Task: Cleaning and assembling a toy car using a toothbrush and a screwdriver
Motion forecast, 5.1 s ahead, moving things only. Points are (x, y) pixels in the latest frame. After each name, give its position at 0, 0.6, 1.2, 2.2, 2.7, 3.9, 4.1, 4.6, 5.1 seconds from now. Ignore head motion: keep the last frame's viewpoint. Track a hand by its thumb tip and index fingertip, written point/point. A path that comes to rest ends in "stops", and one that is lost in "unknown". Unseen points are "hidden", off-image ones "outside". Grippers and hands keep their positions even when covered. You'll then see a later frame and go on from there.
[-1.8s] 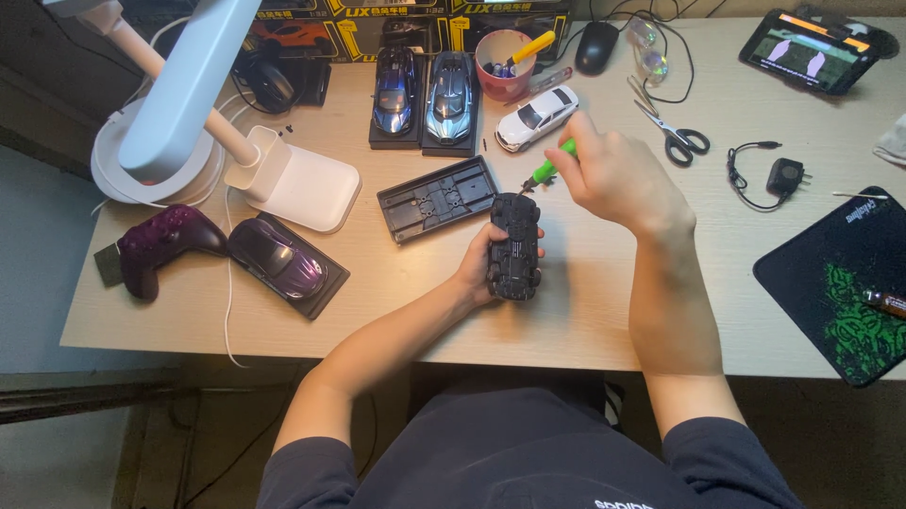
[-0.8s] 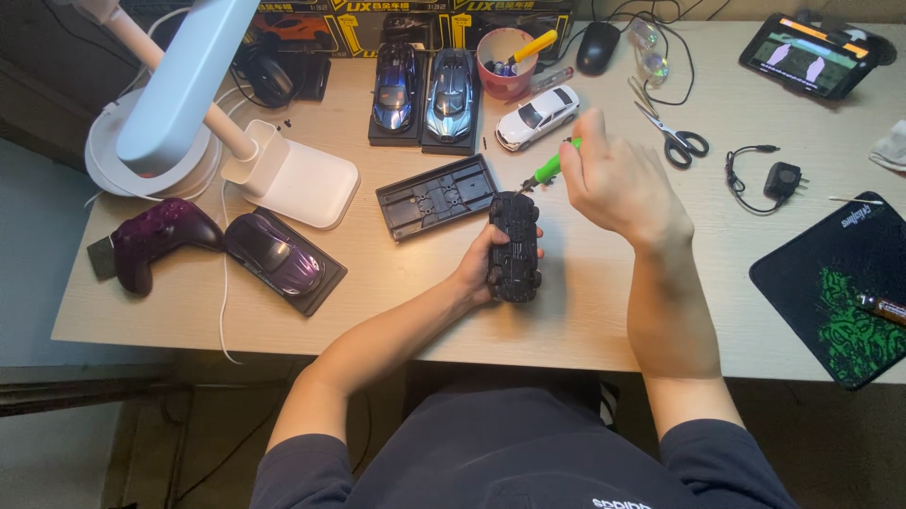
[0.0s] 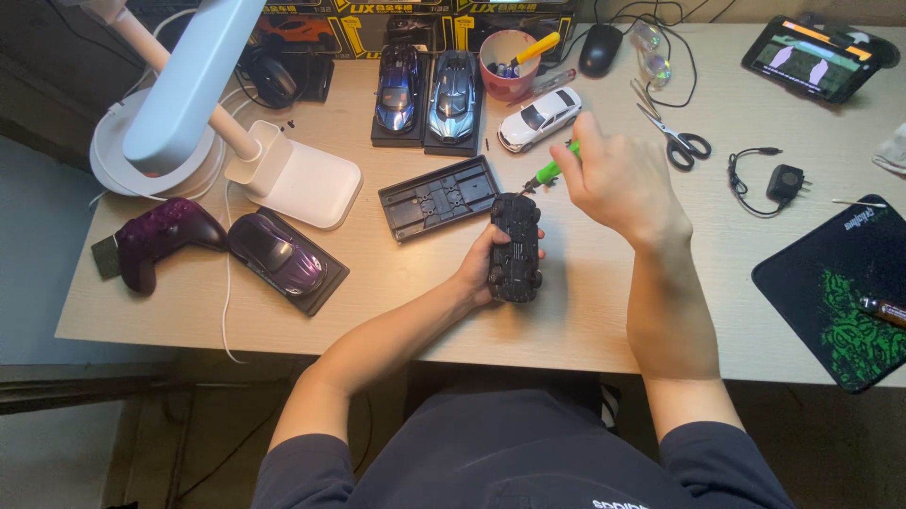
black toy car: (515, 249) (515, 249) (451, 191) (445, 185) (446, 188) (436, 185) stops
green-handled screwdriver: (551, 170) (553, 174) (524, 190) (514, 206) (519, 205) (515, 206) (513, 208) stops
left hand: (512, 239)/(528, 223) (513, 238)/(528, 222) (441, 181)/(470, 165) (438, 178)/(461, 161) (443, 179)/(438, 161) stops
right hand: (558, 147)/(585, 144) (559, 165)/(583, 149) (532, 175)/(540, 170) (507, 199)/(526, 187) (524, 196)/(548, 187) (527, 194)/(554, 193) (522, 202)/(541, 199) (516, 202)/(542, 199) (521, 212)/(526, 200)

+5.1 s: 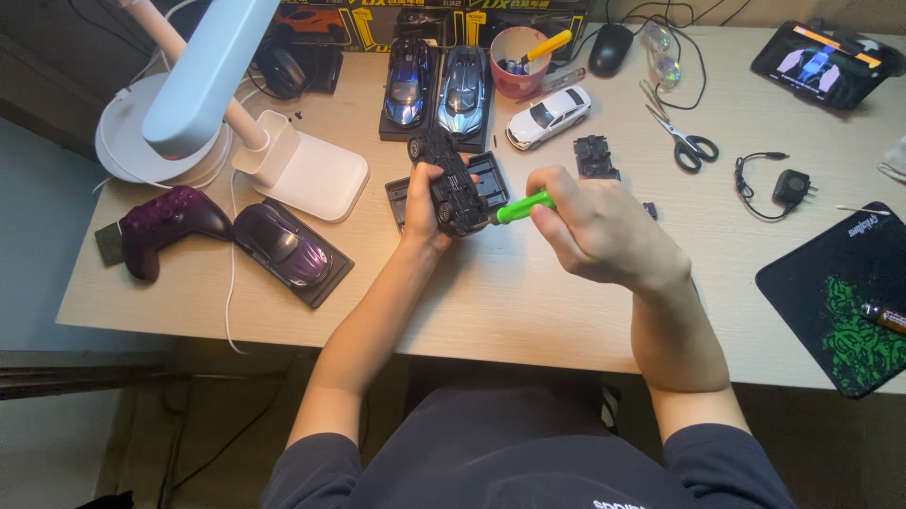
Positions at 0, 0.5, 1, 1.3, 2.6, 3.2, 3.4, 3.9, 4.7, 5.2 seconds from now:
black toy car: (447, 181) (453, 185) (454, 187) (452, 184) (449, 184) (451, 185) (448, 183) (489, 195) (513, 220) (500, 211)
green-handled screwdriver: (518, 209) (527, 212) (529, 221) (528, 219) (526, 216) (527, 217) (526, 215) (547, 239) (553, 267) (546, 263)
left hand: (445, 172)/(443, 157) (450, 171)/(447, 154) (451, 173)/(448, 156) (450, 174)/(445, 156) (449, 173)/(443, 155) (450, 172)/(444, 155) (448, 173)/(442, 154) (482, 191)/(511, 176) (503, 210)/(543, 202) (494, 202)/(525, 188)
right hand: (532, 209)/(537, 197) (535, 198)/(552, 196) (527, 215)/(566, 204) (526, 216)/(569, 209) (533, 229)/(550, 206) (530, 212)/(567, 200) (533, 224)/(551, 201) (556, 248)/(569, 229) (534, 276)/(570, 262) (532, 266)/(566, 260)

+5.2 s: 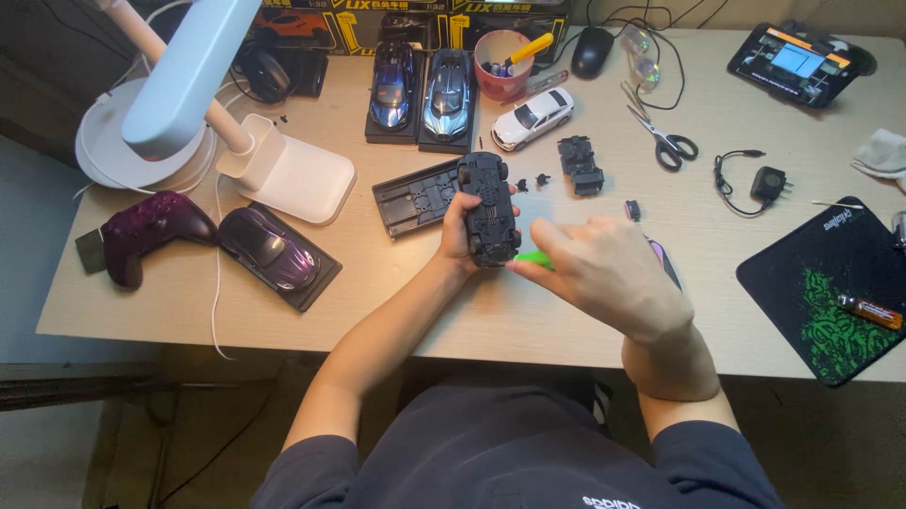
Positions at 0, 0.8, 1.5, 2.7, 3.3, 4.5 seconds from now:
black toy car: (487, 209) (446, 177) (396, 160) (409, 163) stops
green-handled screwdriver: (532, 259) (524, 211) (503, 196) (483, 167) (503, 221) (503, 221)
left hand: (481, 200)/(511, 185) (442, 169)/(445, 142) (376, 150)/(402, 124) (392, 151)/(426, 127) stops
right hand: (519, 262)/(552, 255) (529, 205)/(565, 199) (517, 202)/(531, 194) (491, 208)/(493, 190) (480, 218)/(493, 195) (490, 194)/(498, 197)

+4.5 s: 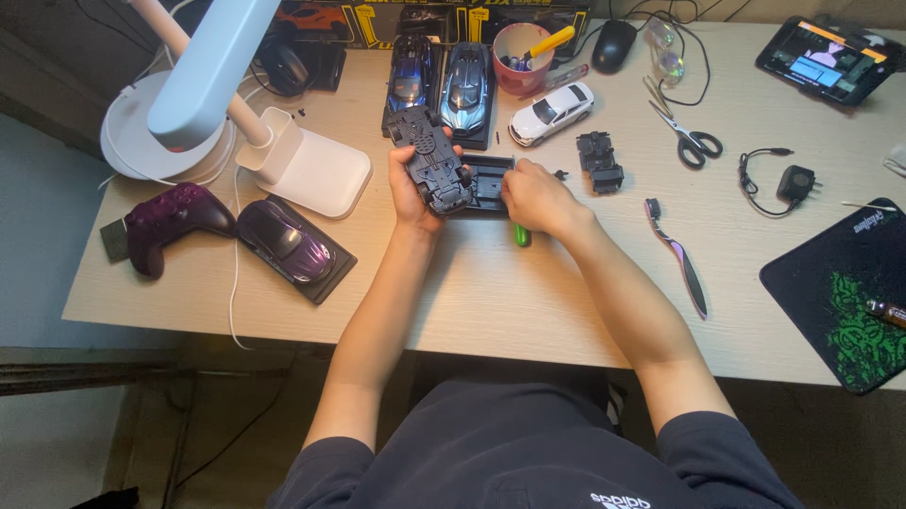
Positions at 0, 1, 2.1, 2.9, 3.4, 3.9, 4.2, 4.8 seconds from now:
black toy car: (429, 161) (467, 180) (480, 183) (486, 187) stops
left hand: (412, 146)/(443, 124) (453, 167)/(490, 149) (476, 171)/(495, 151) (487, 179)/(488, 151) (504, 187)/(503, 159) (519, 198)/(517, 162) (508, 192)/(510, 161) (486, 180)/(504, 163)
right hand: (505, 192)/(512, 195) (515, 156)/(512, 154) (505, 182)/(508, 153) (511, 188)/(518, 156) (517, 194)/(523, 159) (519, 204)/(535, 153) (519, 203)/(528, 161) (514, 194)/(515, 168)

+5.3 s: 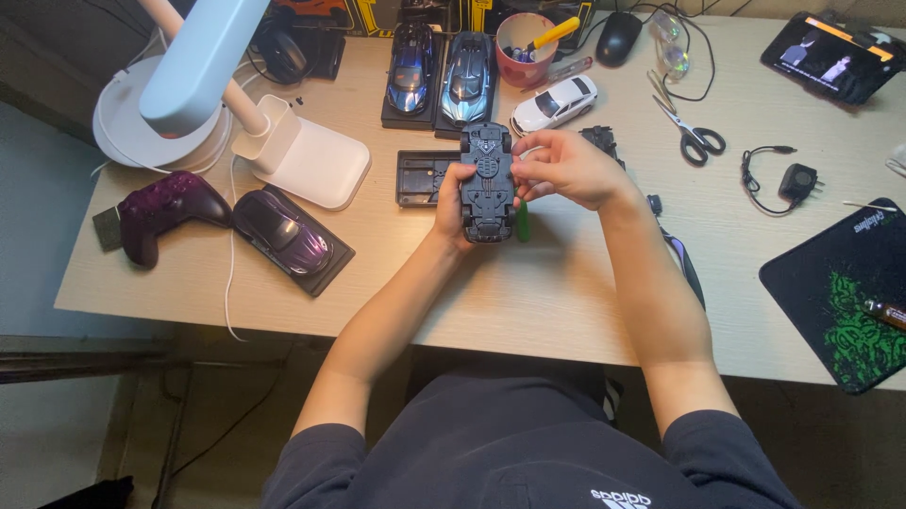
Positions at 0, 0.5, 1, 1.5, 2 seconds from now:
left hand: (479, 165)/(516, 157) (477, 164)/(511, 158) (477, 164)/(512, 157) (474, 164)/(512, 158) (461, 162)/(494, 144)
right hand: (511, 170)/(509, 157) (509, 175)/(511, 157) (508, 168)/(510, 155) (508, 162)/(509, 153) (865, 145)/(866, 143)

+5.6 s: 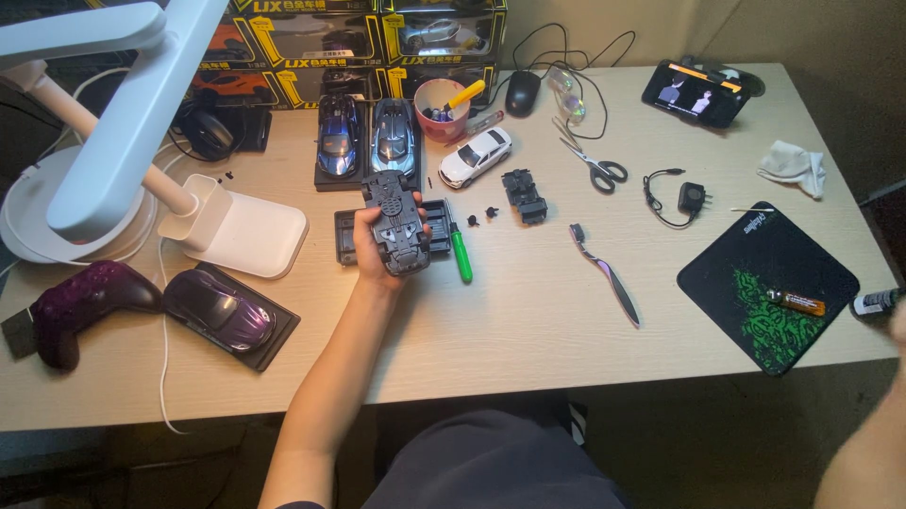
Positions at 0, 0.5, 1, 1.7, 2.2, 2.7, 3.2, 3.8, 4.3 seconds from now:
black toy car: (396, 222) (393, 225) (395, 222) (404, 226) (413, 229) (421, 233) (421, 232) (424, 234) (426, 237)
green-handled screwdriver: (459, 249) (459, 249) (459, 249) (458, 246) (514, 159) (471, 182) (465, 186) (480, 204) (476, 202)
left hand: (379, 208)/(410, 188) (378, 209)/(408, 190) (380, 207)/(410, 189) (387, 209)/(419, 192) (398, 215)/(431, 200) (409, 220)/(443, 207) (409, 220)/(444, 208) stops

